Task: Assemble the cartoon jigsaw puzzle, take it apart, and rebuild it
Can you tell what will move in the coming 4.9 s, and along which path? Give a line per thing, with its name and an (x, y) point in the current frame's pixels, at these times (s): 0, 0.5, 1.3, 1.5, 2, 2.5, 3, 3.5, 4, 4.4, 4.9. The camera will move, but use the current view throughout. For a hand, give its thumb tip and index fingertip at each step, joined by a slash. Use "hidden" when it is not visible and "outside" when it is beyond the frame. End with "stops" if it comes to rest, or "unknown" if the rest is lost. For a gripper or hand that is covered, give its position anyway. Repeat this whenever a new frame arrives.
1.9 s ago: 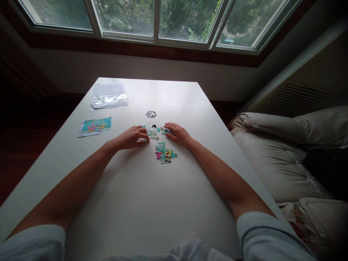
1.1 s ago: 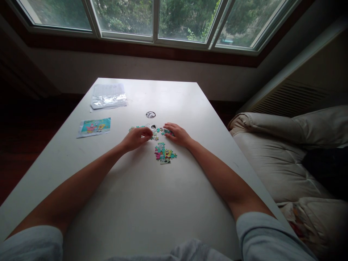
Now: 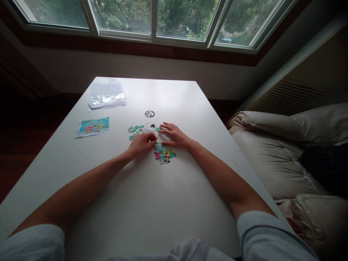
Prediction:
right hand: (162, 144)/(157, 133) (162, 144)/(157, 133) (162, 144)/(157, 133) (162, 145)/(157, 133) (166, 131)/(162, 127) (171, 128)/(166, 125) (182, 120)/(177, 119) (179, 122)/(176, 121) (178, 122)/(175, 121) (177, 123)/(173, 123) (168, 127)/(165, 124)

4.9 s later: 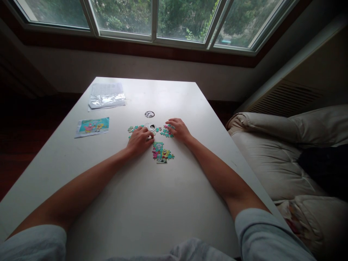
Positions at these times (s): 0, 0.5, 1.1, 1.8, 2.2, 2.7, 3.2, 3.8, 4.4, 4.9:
pink and turquoise jigsaw piece: (166, 127) (165, 127) (156, 141) (160, 148) (154, 153) stops
left hand: (154, 139)/(154, 139) (153, 139)/(153, 138) (151, 137)/(152, 137) (151, 138)/(152, 138) (155, 155)/(150, 154) (153, 159)/(155, 157) (151, 155)/(150, 156) (152, 156)/(153, 155) stops
right hand: (168, 127)/(165, 124) (166, 128)/(165, 127) (157, 143)/(157, 142) (161, 148)/(162, 150) (163, 149)/(162, 147) stops

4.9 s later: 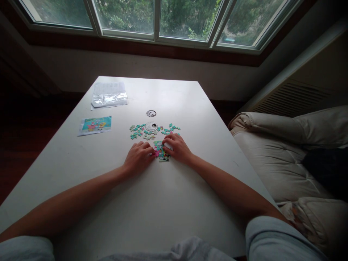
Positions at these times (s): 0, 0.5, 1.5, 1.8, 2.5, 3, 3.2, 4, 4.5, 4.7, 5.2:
turquoise patterned jigsaw piece: hidden hidden (172, 128) (172, 128) (172, 128) (169, 128) (170, 128) (171, 128) (172, 128) (171, 129) (161, 142)
left hand: (155, 155)/(154, 156) (157, 157)/(157, 158) (150, 147)/(155, 141) (148, 144)/(152, 142) (147, 144)/(150, 145) (146, 144)/(150, 142) stops
right hand: (164, 147)/(163, 145) (164, 148)/(163, 145) (179, 131)/(176, 131) (176, 132)/(173, 132) (172, 131)/(170, 130) (169, 129)/(168, 129) (170, 129)/(169, 130) (172, 130)/(171, 130) (172, 130)/(172, 130) (172, 132)/(172, 131) (163, 144)/(162, 144)

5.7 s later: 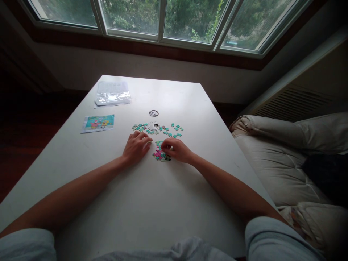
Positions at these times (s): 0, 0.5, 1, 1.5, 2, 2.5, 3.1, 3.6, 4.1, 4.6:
partly assembled cartoon jigsaw puzzle: (165, 152) (165, 151) (165, 152) (165, 152) (165, 152) (165, 152) (163, 147) (165, 144) stops
turquoise patterned jigsaw piece: (162, 149) (158, 151) (155, 151) (153, 149) (153, 147) (153, 146) (152, 143) (153, 142) (154, 142) (157, 141)
left hand: (150, 144)/(152, 141) (157, 159)/(159, 156) (154, 155)/(155, 153) (153, 150)/(154, 149) (151, 146)/(156, 146) (154, 147)/(155, 145) (152, 144)/(153, 141) (152, 144)/(155, 141) (152, 145)/(154, 143) (156, 141)/(158, 141)
right hand: (164, 149)/(163, 150) (168, 144)/(167, 144) (166, 146)/(163, 142) (167, 146)/(163, 142) (167, 146)/(163, 142) (167, 146)/(163, 142) (166, 143)/(164, 138) stops

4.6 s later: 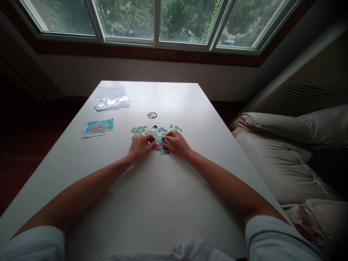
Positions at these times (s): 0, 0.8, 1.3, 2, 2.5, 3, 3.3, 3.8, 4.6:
sandy beige jigsaw piece: hidden hidden hidden (147, 143) (147, 143) (148, 144) (150, 146) (156, 148) (158, 151)
left hand: (154, 142)/(155, 142) (155, 143)/(155, 143) (156, 145)/(156, 144) (148, 139)/(151, 139) (145, 139)/(148, 140) (149, 144)/(151, 144) (149, 147)/(151, 145) (156, 148)/(158, 147) (157, 149)/(160, 149)
right hand: (163, 145)/(161, 139) (163, 145)/(162, 140) (163, 146)/(162, 141) (163, 146)/(162, 141) (159, 155)/(155, 148) (162, 149)/(158, 147) (164, 145)/(160, 143) stops

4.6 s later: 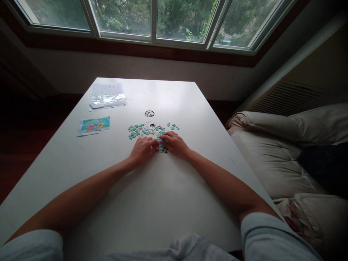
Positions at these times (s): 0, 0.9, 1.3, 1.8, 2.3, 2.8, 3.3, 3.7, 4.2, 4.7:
turquoise and red jigsaw piece: (161, 128) (161, 128) (161, 128) (161, 128) (161, 128) (161, 128) (161, 128) (159, 127) (157, 130) (155, 139)
left hand: (155, 147)/(158, 147) (156, 149)/(157, 148) (156, 149)/(157, 149) (155, 152)/(158, 154) (155, 153)/(157, 154) (155, 155)/(160, 154) (154, 155)/(161, 153) (154, 152)/(161, 151) (145, 138)/(149, 139) (147, 142)/(149, 142)
right hand: (164, 143)/(158, 139) (163, 143)/(158, 139) (163, 143)/(158, 139) (163, 143)/(159, 140) (163, 143)/(159, 140) (164, 136)/(160, 135) (158, 127)/(158, 125) (158, 127)/(159, 126) (158, 131)/(157, 130) (158, 139)/(155, 140)

